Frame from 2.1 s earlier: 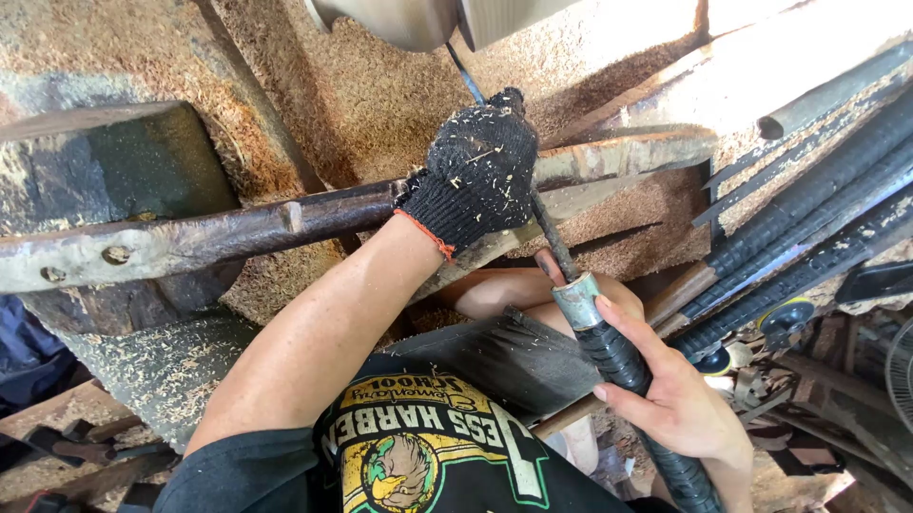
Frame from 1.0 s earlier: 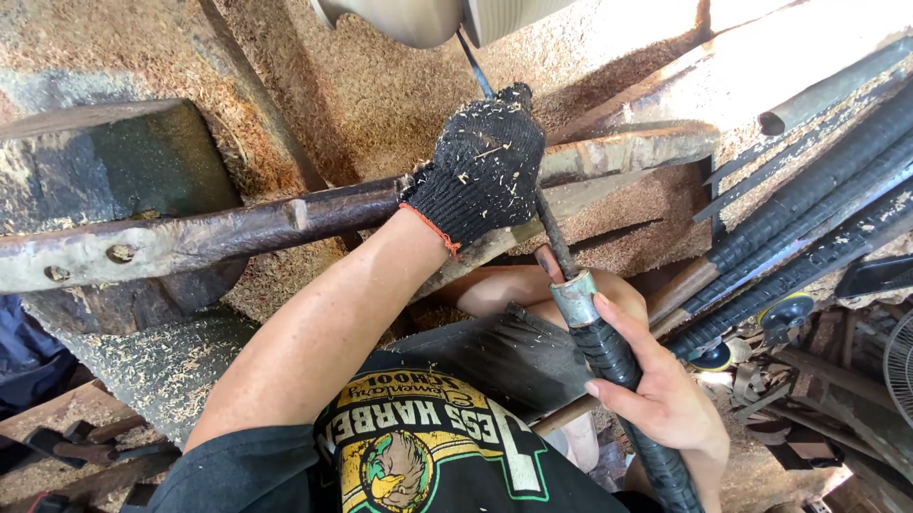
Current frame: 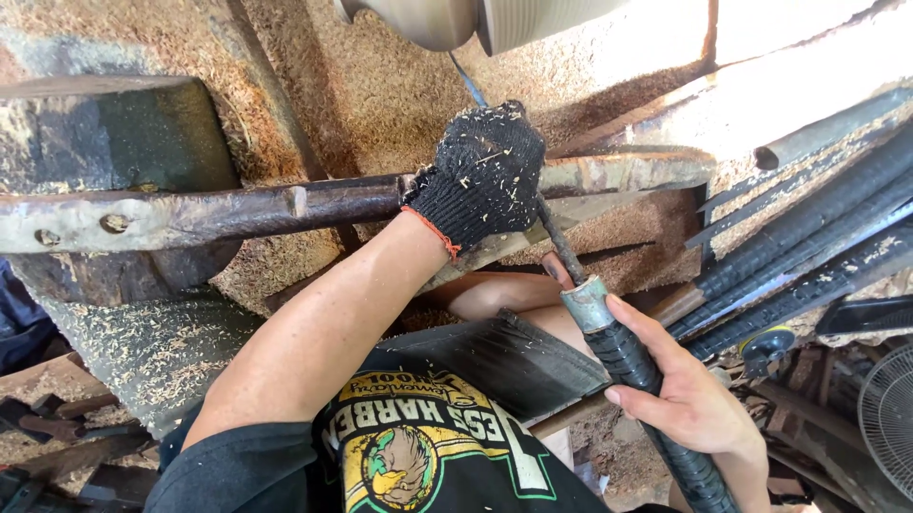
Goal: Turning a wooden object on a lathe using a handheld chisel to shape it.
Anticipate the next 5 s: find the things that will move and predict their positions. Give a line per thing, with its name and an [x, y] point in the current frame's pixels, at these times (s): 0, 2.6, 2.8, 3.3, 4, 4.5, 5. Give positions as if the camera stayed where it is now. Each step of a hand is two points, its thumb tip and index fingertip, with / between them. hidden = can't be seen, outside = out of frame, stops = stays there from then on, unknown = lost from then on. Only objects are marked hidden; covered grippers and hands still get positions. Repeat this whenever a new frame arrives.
long chisel with black-wrapped handle and bluish blade: [619, 352] [865, 153] [823, 163] [813, 191] [800, 220] stops
long hook-tipped chisel with black-wrapped handle: hidden hidden hidden hidden [819, 170] outside [576, 362]
notched tool rest bar with holes at one end: [340, 201] [340, 201] [340, 201] [340, 201] [340, 201] [491, 214] [400, 237]
left hand: [523, 193]/[514, 169] outside outside outside outside [466, 173]/[447, 113] [442, 188]/[408, 153]
right hand: [609, 394]/[608, 301] [859, 198]/[845, 165] [850, 194]/[832, 172] [687, 278]/[725, 268] [665, 222]/[734, 216] [817, 490]/[786, 450] [574, 402]/[580, 340]

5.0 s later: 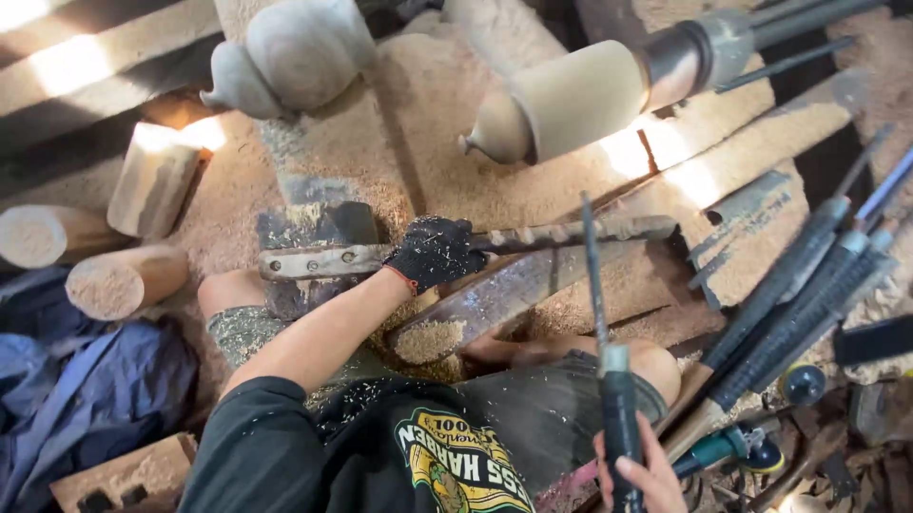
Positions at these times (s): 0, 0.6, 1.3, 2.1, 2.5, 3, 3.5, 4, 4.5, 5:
long hook-tipped chisel with black-wrapped handle: [619, 420] [568, 375] [554, 337] [571, 337] [555, 332] [568, 335] [569, 333] [552, 336] [576, 334] [583, 336]
notched tool rest bar with holes at one end: [468, 245] [451, 217] [450, 201] stops
left hand: [488, 257]/[464, 238] [535, 227]/[568, 212] [524, 240]/[529, 215] [527, 239]/[530, 212] [523, 240]/[528, 217] [524, 240]/[528, 214] [524, 241]/[525, 215] [521, 242]/[529, 213] [529, 242]/[532, 216] [531, 243]/[531, 214]
right hand: [623, 459]/[620, 403] [557, 431]/[584, 364] [531, 391]/[569, 330] [556, 391]/[587, 323] [531, 382]/[569, 318] [552, 387]/[582, 319] [552, 387]/[583, 321] [528, 383]/[570, 322] [561, 390]/[589, 324] [572, 389]/[596, 325]

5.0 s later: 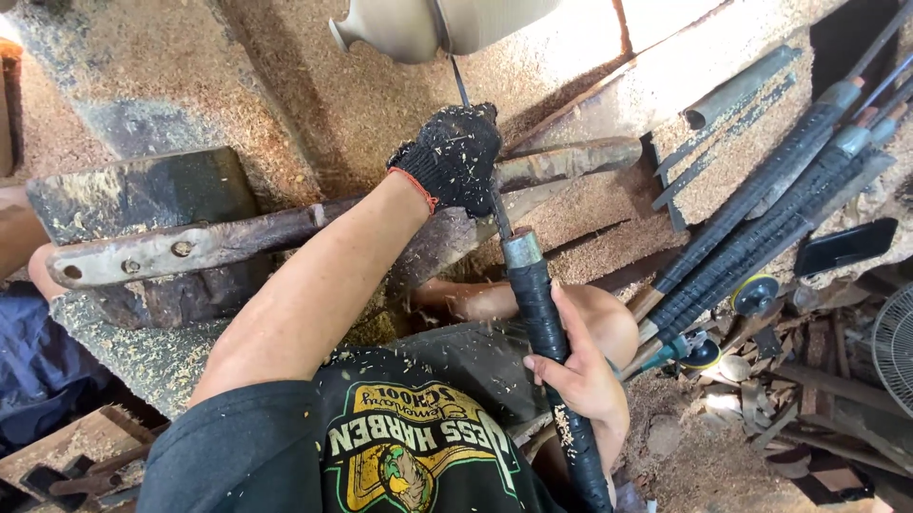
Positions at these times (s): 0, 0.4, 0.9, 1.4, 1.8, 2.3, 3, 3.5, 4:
long hook-tipped chisel with black-wrapped handle: [539, 312] [530, 320] [496, 327] [517, 326] [542, 320] [547, 323] [502, 324] [529, 314] [545, 303]
right hand: [530, 364]/[554, 289] [512, 374]/[546, 294] [469, 379]/[515, 304] [495, 381]/[533, 304] [531, 376]/[560, 299] [550, 399]/[565, 304] [476, 413]/[524, 324] [521, 410]/[550, 315] [545, 397]/[564, 306]

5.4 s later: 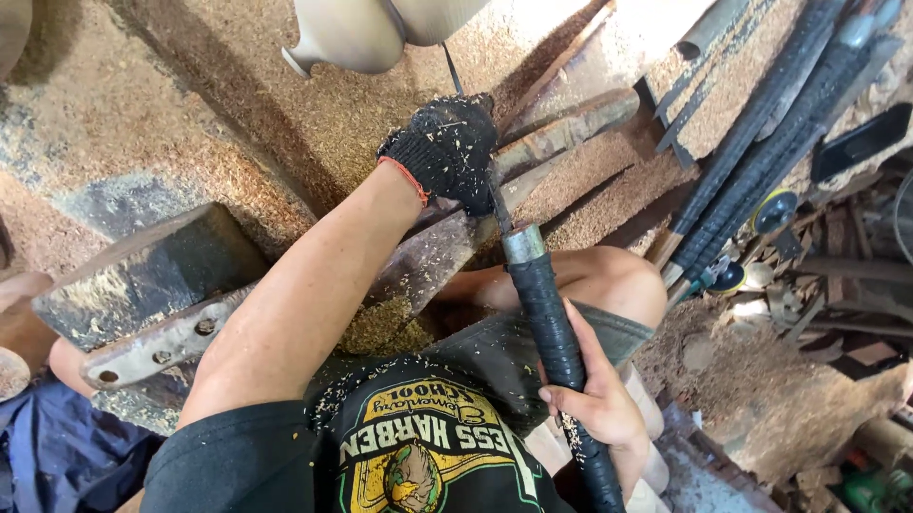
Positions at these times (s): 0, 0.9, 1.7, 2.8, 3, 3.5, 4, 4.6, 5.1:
long hook-tipped chisel with black-wrapped handle: [544, 308] [570, 296] [588, 282] [577, 293] [585, 286] [573, 299] [562, 304] [596, 276] [569, 339]
notched tool rest bar with holes at one end: [374, 235] [374, 235] [374, 235] [374, 235] [374, 235] [374, 235] [374, 235] [374, 235] [429, 215]
left hand: [477, 205]/[469, 156] [491, 200]/[474, 160] [494, 194]/[479, 153] [487, 201]/[474, 163] [489, 200]/[474, 159] [485, 200]/[477, 161] [483, 200]/[474, 165] [491, 195]/[478, 159] [491, 185]/[501, 145]
right hand: [545, 399]/[563, 302] [583, 386]/[591, 293] [609, 365]/[608, 272] [593, 384]/[597, 286] [609, 375]/[604, 277] [585, 391]/[591, 293] [572, 396]/[584, 301] [625, 364]/[613, 267] [583, 450]/[595, 348]

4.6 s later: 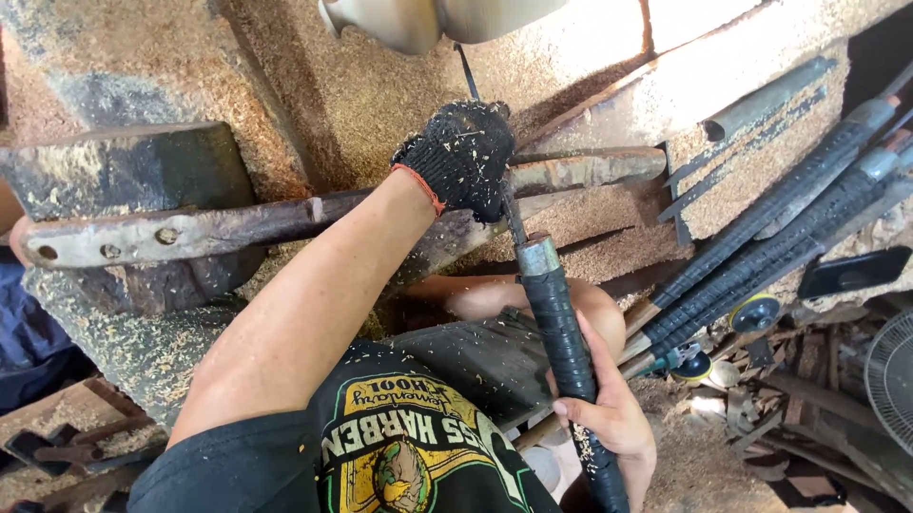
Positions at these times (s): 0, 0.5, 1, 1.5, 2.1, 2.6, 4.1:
long hook-tipped chisel with black-wrapped handle: [556, 318] [510, 364] [470, 335] [482, 335] [505, 328] [513, 327] [483, 331]
notched tool rest bar with holes at one end: [342, 209] [418, 215] [374, 209] [397, 198] stops
left hand: [484, 207]/[484, 169] [488, 197]/[510, 164] [458, 207]/[477, 174] [463, 215]/[478, 170] [477, 211]/[483, 165] [481, 215]/[484, 164] [467, 212]/[479, 172]
right hand: [555, 411]/[576, 315] [487, 481]/[534, 387] [425, 436]/[483, 355] [443, 436]/[496, 353] [478, 430]/[521, 345] [491, 425]/[530, 343] [441, 435]/[500, 355]

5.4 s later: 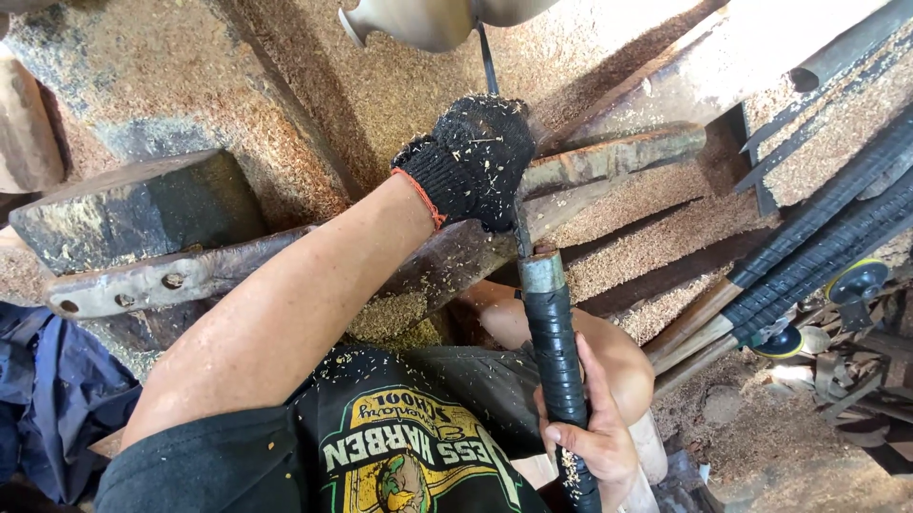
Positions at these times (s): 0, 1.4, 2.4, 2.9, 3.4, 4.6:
long hook-tipped chisel with black-wrapped handle: [553, 335] outside [910, 73] stops
long chisel with black-wrapped handle and wide metal ferrule: hidden outside [834, 232] outside outside [648, 248]
notched tool rest bar with holes at one end: [385, 221] [385, 221] [385, 221] [414, 109] [404, 174] [430, 122]
left hand: [500, 216]/[494, 170] outside unknown
right hand: [550, 435]/[580, 339] [839, 127]/outside [735, 259]/[793, 251] outside [907, 426]/[912, 348] [649, 388]/[661, 275]

